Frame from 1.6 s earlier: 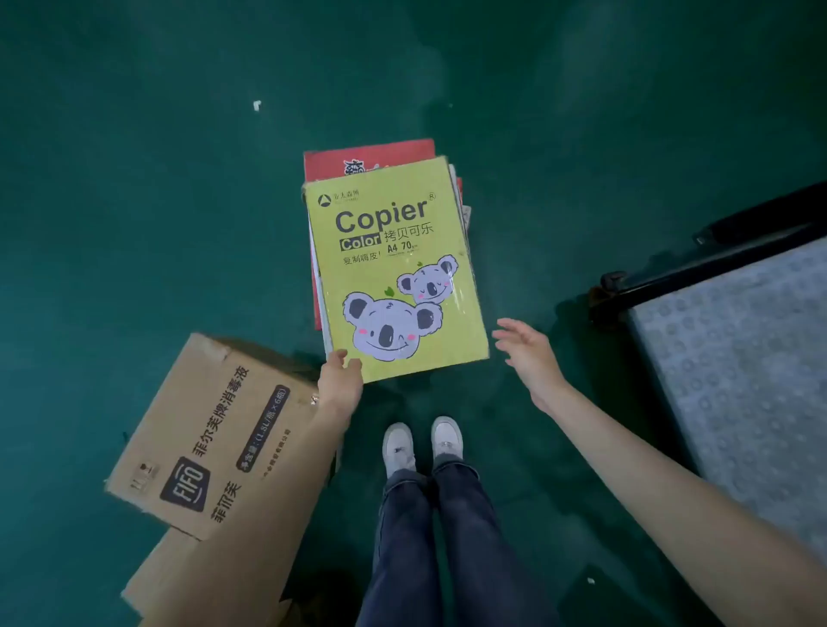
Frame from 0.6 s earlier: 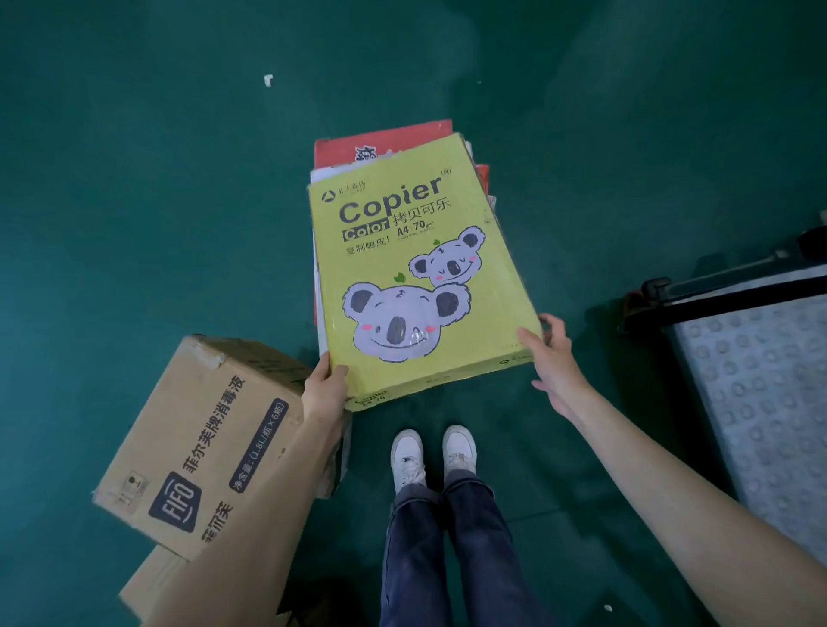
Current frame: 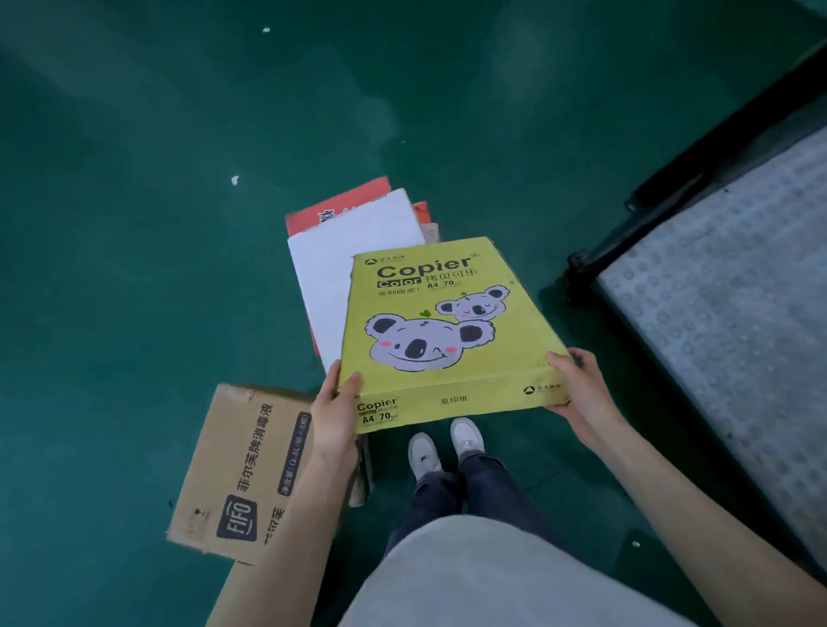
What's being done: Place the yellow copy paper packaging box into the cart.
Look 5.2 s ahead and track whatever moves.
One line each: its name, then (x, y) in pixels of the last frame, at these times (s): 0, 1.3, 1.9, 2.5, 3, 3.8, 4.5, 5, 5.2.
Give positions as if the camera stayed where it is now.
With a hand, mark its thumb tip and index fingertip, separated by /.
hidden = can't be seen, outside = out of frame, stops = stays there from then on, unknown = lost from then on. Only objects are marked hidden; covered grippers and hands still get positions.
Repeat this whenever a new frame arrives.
yellow copy paper box: (442, 323) (796, 397) outside (818, 266) (819, 214) (783, 205) (766, 206) stops
left hand: (357, 378)/(341, 362) outside outside outside outside outside outside outside outside
right hand: (548, 353)/(556, 352) outside outside outside outside outside outside outside outside

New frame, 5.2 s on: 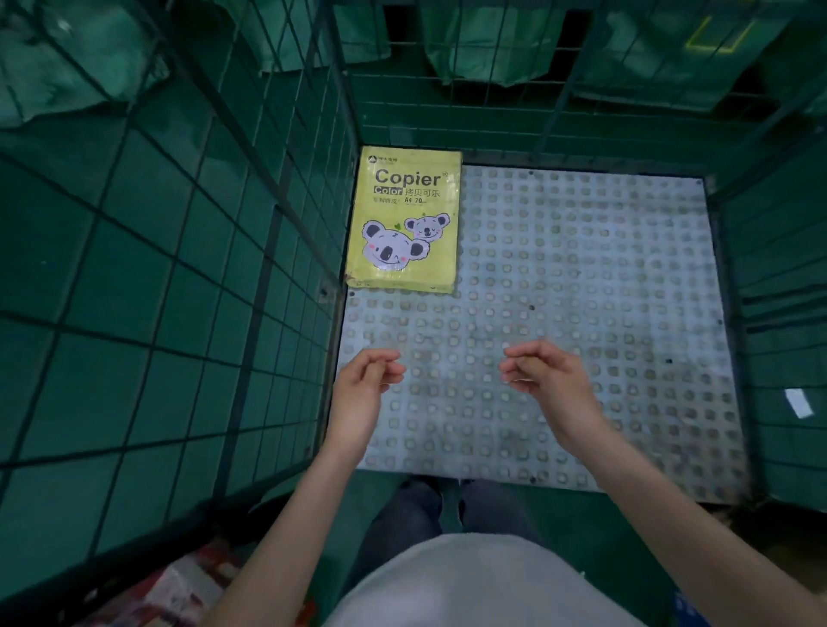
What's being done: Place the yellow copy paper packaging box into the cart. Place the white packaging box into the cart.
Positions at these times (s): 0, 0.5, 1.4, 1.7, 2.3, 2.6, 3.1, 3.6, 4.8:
left hand: (377, 365)/(399, 358) (393, 567)/(414, 550) outside outside outside outside outside outside outside
right hand: (518, 360)/(508, 357) (510, 481)/(500, 495) outside outside outside outside outside outside outside

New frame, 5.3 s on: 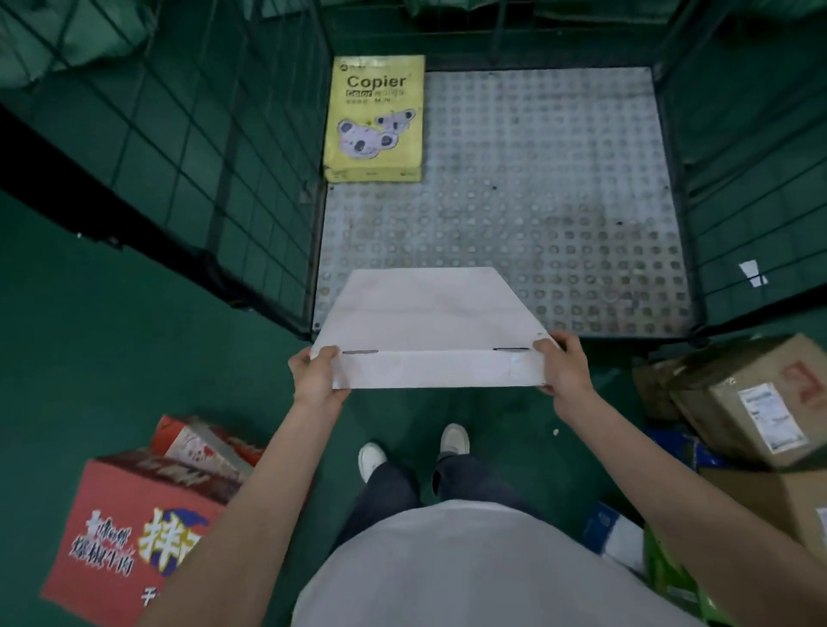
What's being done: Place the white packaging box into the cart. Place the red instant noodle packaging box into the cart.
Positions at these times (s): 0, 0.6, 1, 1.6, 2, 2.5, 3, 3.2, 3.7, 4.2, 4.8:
plain white flat box: (430, 323) (428, 243) (404, 185) (398, 155) (394, 119) (390, 116) stops
left hand: (338, 352)/(322, 351) (337, 220)/(324, 220) (308, 133)/(297, 138) (322, 124)/(313, 136) (327, 109)/(326, 120) (322, 103)/(320, 111) (353, 107)/(363, 101) (359, 115)/(371, 111) (376, 193)/(389, 182) (297, 321)/(306, 303) outside/(191, 615)
right hand: (539, 344)/(544, 335) (513, 227)/(518, 221) (466, 133)/(474, 131) (447, 119)/(458, 121) (436, 110)/(442, 103) (433, 104)/(433, 98) (433, 97)/(428, 86) (442, 111)/(438, 98) (468, 172)/(459, 164) (375, 248)/(363, 246) (238, 482)/(220, 498)

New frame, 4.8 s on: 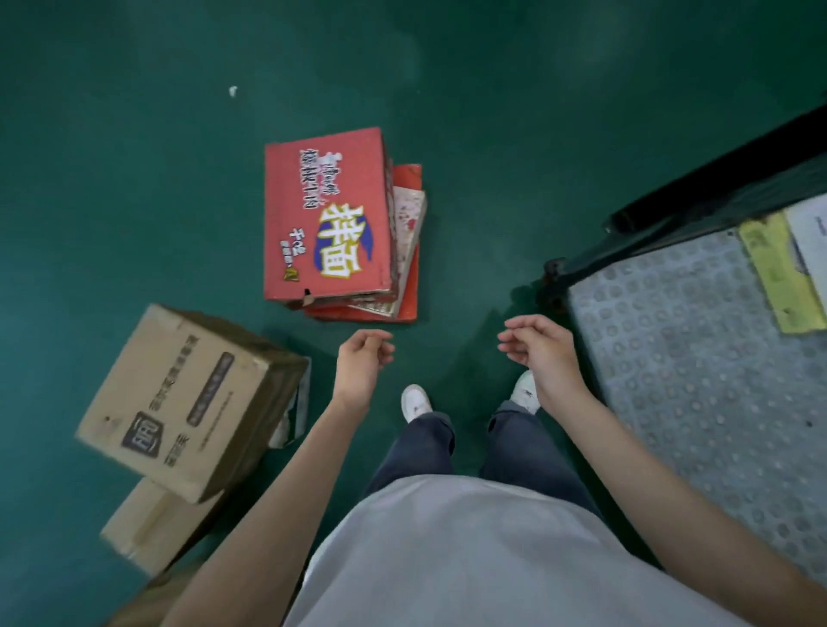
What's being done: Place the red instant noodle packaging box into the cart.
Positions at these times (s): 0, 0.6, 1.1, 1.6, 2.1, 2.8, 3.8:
red instant noodle box: (328, 216) (328, 216) (328, 216) (332, 219) (324, 209) (316, 237) (527, 408)
left hand: (372, 342)/(390, 339) (256, 305)/(270, 298) (259, 277)/(258, 277) (274, 294)/(261, 294) (253, 254)/(251, 262) (194, 254)/(187, 257) (450, 358)/(437, 346)
right hand: (517, 334)/(506, 329) (406, 254)/(391, 248) (380, 244)/(375, 238) (375, 277)/(378, 271) (367, 246)/(383, 239) (369, 284)/(376, 269) (585, 557)/(584, 536)

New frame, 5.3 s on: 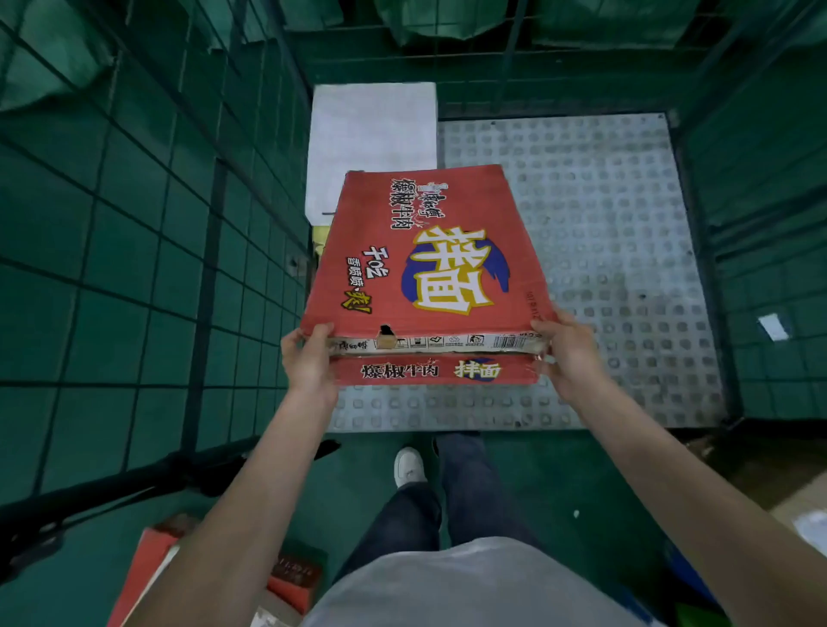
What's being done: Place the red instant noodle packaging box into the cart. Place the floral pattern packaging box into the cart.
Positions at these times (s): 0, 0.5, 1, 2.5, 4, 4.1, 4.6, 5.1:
red instant noodle box: (428, 265) (406, 208) (378, 151) (366, 163) stops
left hand: (333, 330)/(317, 327) (329, 249)/(314, 248) (301, 186)/(293, 187) (332, 236)/(340, 232) outside outside outside outside
right hand: (531, 328)/(529, 304) (489, 231)/(486, 211) (435, 175)/(432, 161) (442, 233)/(435, 225) outside outside outside outside

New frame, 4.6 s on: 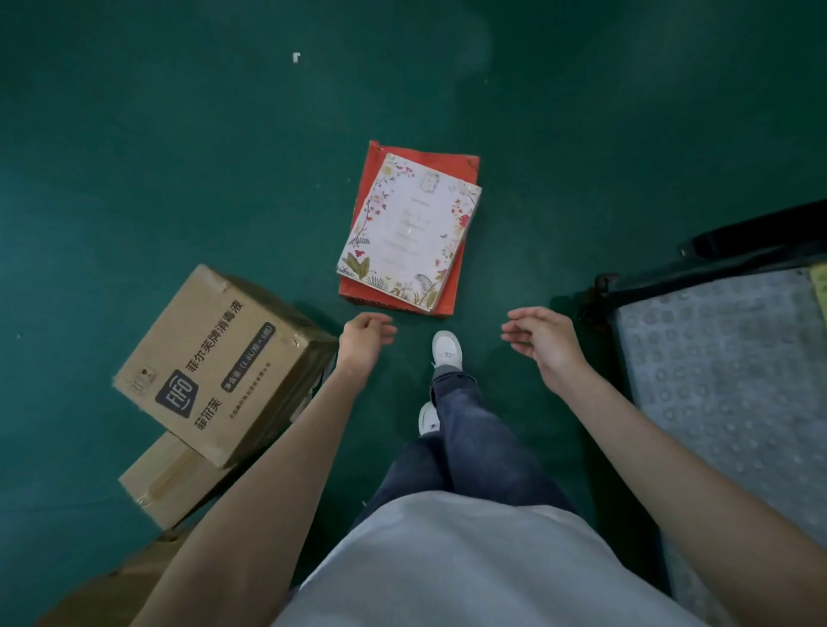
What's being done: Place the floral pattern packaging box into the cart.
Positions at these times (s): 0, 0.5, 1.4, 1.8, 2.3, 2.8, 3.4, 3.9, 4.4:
floral pattern box: (410, 231) (410, 231) (414, 228) (411, 228) (413, 241) (455, 232) (550, 356) (714, 491) outside
left hand: (372, 324)/(389, 322) (350, 256)/(360, 255) (341, 261)/(343, 261) (341, 260)/(338, 259) (334, 264)/(327, 273) (350, 243)/(356, 245) (477, 278)/(475, 288) (661, 392)/(660, 400) outside/(825, 379)
right hand: (519, 327)/(509, 321) (484, 253)/(476, 246) (427, 293)/(431, 289) (437, 289)/(445, 274) (468, 265)/(477, 251) (535, 281)/(544, 254) (606, 462)/(621, 448) outside outside

